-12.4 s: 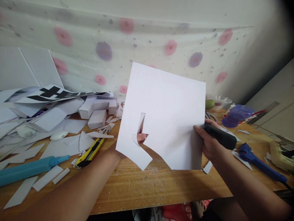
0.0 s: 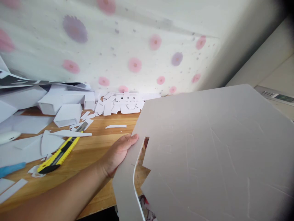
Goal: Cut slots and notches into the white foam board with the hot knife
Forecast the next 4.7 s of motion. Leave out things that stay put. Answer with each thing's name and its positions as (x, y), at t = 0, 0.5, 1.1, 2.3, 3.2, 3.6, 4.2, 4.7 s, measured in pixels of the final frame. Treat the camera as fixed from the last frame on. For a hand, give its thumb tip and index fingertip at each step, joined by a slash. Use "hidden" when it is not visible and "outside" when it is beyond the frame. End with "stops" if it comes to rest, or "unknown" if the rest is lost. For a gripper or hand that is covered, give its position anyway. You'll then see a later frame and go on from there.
white foam board with cut slot: (209, 153) (208, 152) (143, 103) (107, 88) (123, 97) (132, 143) (139, 135) (139, 135)
black utility knife: hidden hidden (157, 148) (133, 145) (156, 188) (204, 195) (209, 185) (203, 174)
thin curved white foam strip: (116, 126) (116, 126) (116, 126) (116, 126) outside hidden hidden hidden
left hand: (142, 135)/(139, 150) (141, 134)/(138, 150) (115, 112)/(116, 111) (87, 102)/(86, 102) (101, 104)/(103, 104) (107, 159)/(109, 155) (112, 162)/(110, 142) (122, 183)/(124, 168)

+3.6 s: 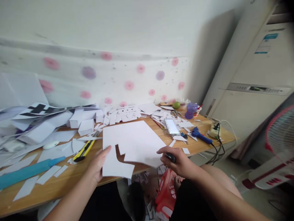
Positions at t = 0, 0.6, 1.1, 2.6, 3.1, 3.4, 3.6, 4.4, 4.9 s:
white foam board with cut slot: (132, 143) (137, 137) stops
black utility knife: (170, 157) (179, 155) (179, 152) (151, 134) (139, 140) (136, 152) (134, 153) stops
left hand: (114, 148)/(115, 147) (118, 152)/(115, 140) (125, 167)/(126, 158) (127, 173)/(129, 162) (130, 173)/(130, 163) (126, 171)/(131, 161) (124, 171)/(129, 160) (137, 179)/(136, 168) (137, 184)/(136, 172)
right hand: (161, 159)/(157, 156) (174, 147)/(172, 132) (171, 136)/(168, 138) (145, 137)/(145, 132) (127, 143)/(129, 139) (125, 150)/(125, 147) (125, 151)/(124, 147) stops

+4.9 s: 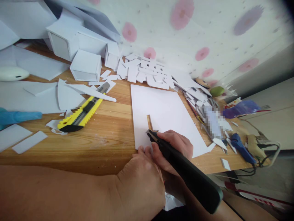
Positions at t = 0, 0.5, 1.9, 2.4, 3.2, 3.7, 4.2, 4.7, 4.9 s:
black utility knife: (185, 168) (183, 171) (182, 176) (186, 132) (187, 137) (189, 140) (190, 147) (199, 151) (201, 153)
left hand: (159, 186)/(158, 168) (158, 186)/(155, 167) (161, 184)/(156, 167) (152, 170)/(158, 159) (151, 173)/(158, 158) (154, 173)/(160, 158) (155, 176)/(158, 160) (153, 174)/(158, 159) (150, 173)/(157, 159)
right hand: (154, 143)/(156, 138) (153, 143)/(155, 138) (154, 149)/(155, 146) (169, 139)/(168, 127) (166, 147)/(163, 133) (167, 148)/(163, 134) (165, 150)/(161, 137) (174, 154)/(167, 143) (177, 155)/(170, 144)

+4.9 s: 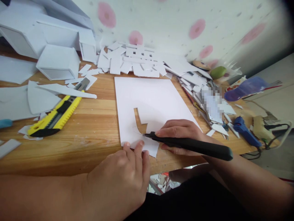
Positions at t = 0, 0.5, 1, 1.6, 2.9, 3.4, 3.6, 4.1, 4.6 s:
black utility knife: (189, 145) (184, 118) (165, 108) (169, 116) (171, 115) (177, 109) (181, 125) (170, 152) (165, 159)
left hand: (139, 170)/(146, 154) (142, 171)/(147, 154) (148, 167)/(147, 154) (149, 170)/(146, 158) (146, 168)/(146, 155) (145, 162)/(149, 151) (144, 163)/(147, 151) (147, 166)/(148, 153) (151, 170)/(150, 157)
right hand: (164, 149)/(154, 138) (162, 130)/(160, 115) (146, 124)/(145, 113) (146, 128)/(145, 122) (148, 126)/(149, 122) (161, 119)/(162, 112) (155, 127)/(162, 118) (140, 136)/(145, 133) (137, 137)/(140, 135)

